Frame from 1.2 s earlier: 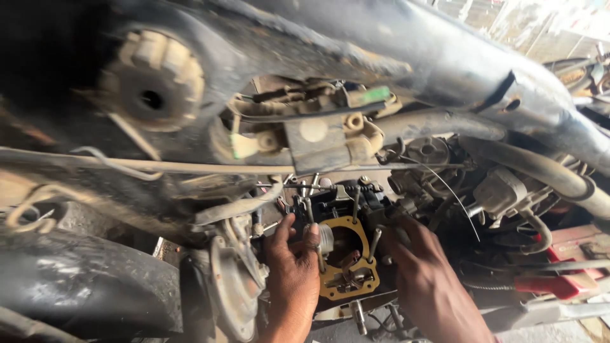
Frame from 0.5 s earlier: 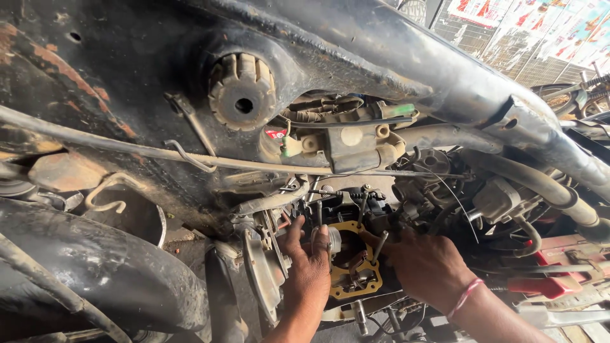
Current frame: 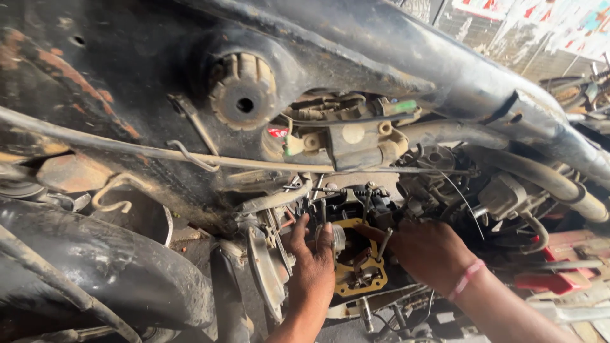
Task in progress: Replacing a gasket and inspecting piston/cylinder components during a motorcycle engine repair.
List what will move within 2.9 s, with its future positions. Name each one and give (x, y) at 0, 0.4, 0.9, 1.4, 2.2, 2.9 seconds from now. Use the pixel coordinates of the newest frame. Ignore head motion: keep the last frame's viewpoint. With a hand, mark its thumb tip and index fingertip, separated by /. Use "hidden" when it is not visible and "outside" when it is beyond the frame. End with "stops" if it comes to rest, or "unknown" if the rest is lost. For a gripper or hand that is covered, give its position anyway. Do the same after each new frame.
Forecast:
silver grooved piston: (336, 237) (328, 237) (322, 240) (321, 235) stops
left hand: (327, 233)/(304, 220) (323, 235)/(298, 220) (314, 227)/(298, 221) stops
right hand: (401, 247)/(358, 221) (372, 233)/(359, 229) (366, 232)/(336, 228) (408, 245)/(362, 245) (398, 273)/(348, 257) (363, 329)/(349, 268)

